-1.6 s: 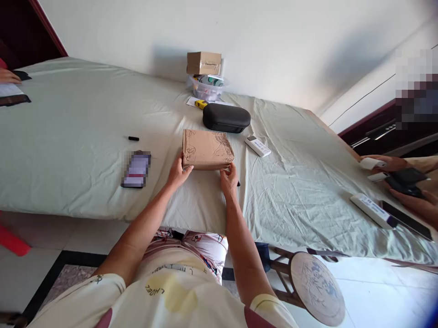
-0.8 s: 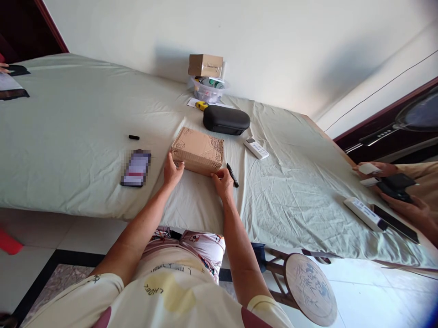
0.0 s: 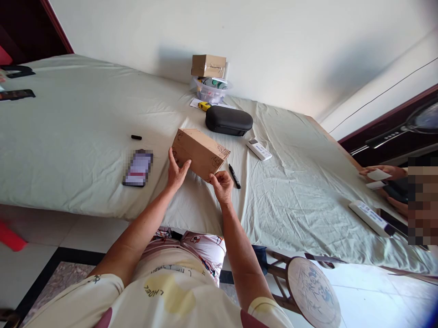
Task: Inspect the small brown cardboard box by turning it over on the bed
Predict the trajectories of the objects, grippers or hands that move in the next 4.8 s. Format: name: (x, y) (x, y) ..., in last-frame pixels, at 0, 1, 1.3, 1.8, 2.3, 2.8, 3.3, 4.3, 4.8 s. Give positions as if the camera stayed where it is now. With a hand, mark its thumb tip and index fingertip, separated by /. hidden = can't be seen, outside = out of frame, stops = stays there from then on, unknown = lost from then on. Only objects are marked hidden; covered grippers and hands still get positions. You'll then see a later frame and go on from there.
small brown cardboard box with marker doodles: (200, 154) (201, 146) (208, 147) (204, 148) (205, 148) (207, 148) stops
left hand: (189, 159)/(169, 146) (196, 165)/(180, 148) (199, 173)/(197, 154) (193, 164)/(189, 153) (192, 173)/(189, 171) (199, 177)/(192, 171) (195, 174)/(191, 170) (195, 174)/(191, 177) (193, 173)/(191, 176)
right hand: (210, 173)/(214, 180) (210, 171)/(220, 160) (230, 168)/(226, 170) (211, 172)/(210, 171) (208, 175)/(211, 175) (201, 175)/(214, 168) (212, 176)/(212, 170) (213, 175)/(215, 174) (213, 174)/(215, 176)

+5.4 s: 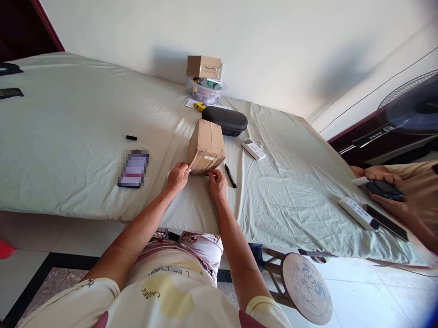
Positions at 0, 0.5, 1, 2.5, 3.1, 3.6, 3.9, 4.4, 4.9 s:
small brown cardboard box with marker doodles: (206, 147) (205, 147) (195, 151) (201, 154) (201, 152) (195, 147) (199, 146) (204, 148) (205, 148)
left hand: (187, 169)/(188, 173) (184, 162)/(186, 162) (178, 162)/(183, 160) (190, 166)/(189, 162) (185, 162)/(187, 158) (175, 157)/(176, 154) (176, 157)/(176, 157) (184, 171)/(185, 171) (186, 172)/(187, 169)
right hand: (210, 173)/(209, 174) (203, 176)/(200, 176) (225, 170)/(225, 165) (220, 169)/(221, 166) (219, 168)/(218, 169) (215, 169)/(215, 170) (219, 168)/(219, 167) (214, 170)/(213, 171) (209, 176)/(209, 176)

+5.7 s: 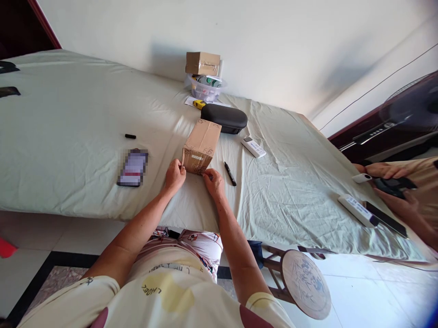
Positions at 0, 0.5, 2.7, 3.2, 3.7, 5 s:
small brown cardboard box with marker doodles: (201, 147) (200, 146) (208, 154) (202, 151) (200, 150) (201, 155)
left hand: (182, 168)/(181, 166) (197, 171)/(173, 151) (193, 172)/(182, 148) (184, 161)/(175, 146) (191, 165)/(176, 145) (186, 164)/(191, 157)
right hand: (204, 175)/(203, 175) (197, 178)/(193, 174) (220, 168)/(232, 157) (215, 170)/(223, 160) (214, 168)/(225, 160) (223, 168)/(220, 165)

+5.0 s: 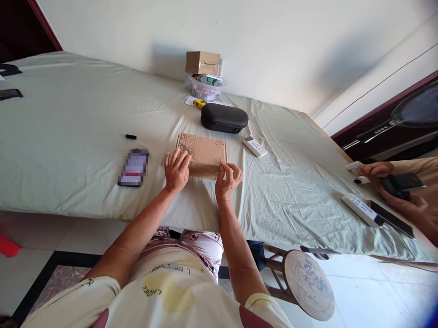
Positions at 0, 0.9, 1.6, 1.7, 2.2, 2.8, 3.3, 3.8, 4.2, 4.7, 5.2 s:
left hand: (186, 164)/(191, 157) (190, 168)/(198, 160) (177, 160)/(179, 150) (176, 159)/(177, 149) (176, 159)/(176, 149) (176, 160)/(173, 153) (182, 164)/(173, 155) (194, 168)/(172, 148) (194, 170)/(173, 149) (187, 160)/(172, 152) (178, 158)/(172, 152)
right hand: (223, 167)/(220, 164) (213, 171)/(208, 161) (221, 170)/(221, 159) (222, 171)/(225, 159) (220, 169)/(220, 166) (215, 170)/(218, 167) (214, 172)/(216, 169) (205, 169)/(229, 159) (206, 169)/(227, 157) (225, 168)/(231, 160) (229, 167)/(228, 166)

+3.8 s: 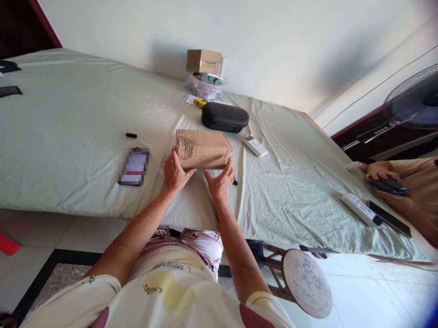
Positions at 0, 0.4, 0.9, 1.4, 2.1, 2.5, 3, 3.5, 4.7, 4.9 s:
left hand: (195, 168)/(173, 147) (195, 169)/(174, 147) (188, 159)/(173, 151) (179, 156)/(173, 151) (180, 162)/(175, 156) (181, 168)/(174, 158) (193, 167)/(174, 153) (192, 165)/(174, 152) (176, 159)/(176, 157) (174, 157)/(174, 156)
right hand: (206, 168)/(230, 158) (207, 168)/(228, 157) (226, 167)/(232, 159) (230, 167)/(229, 165) (217, 170)/(219, 166) (212, 174)/(217, 173) (206, 169)/(227, 160) (210, 168)/(227, 158) (231, 165)/(226, 168) (229, 165)/(225, 168)

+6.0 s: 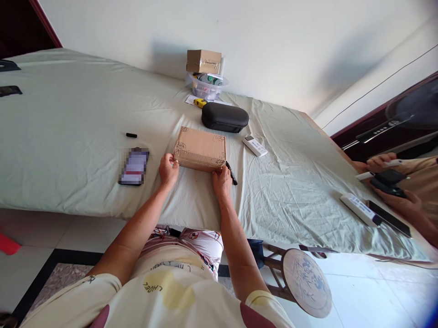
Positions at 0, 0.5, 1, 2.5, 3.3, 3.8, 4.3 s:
left hand: (175, 162)/(173, 159) (175, 162)/(175, 160) (185, 158)/(175, 147) (182, 156)/(171, 146) stops
right hand: (215, 173)/(218, 167) (214, 170)/(219, 165) (216, 168)/(220, 166) (215, 165)/(220, 157) (216, 163)/(218, 157) (220, 163)/(219, 157) (215, 166)/(220, 157)

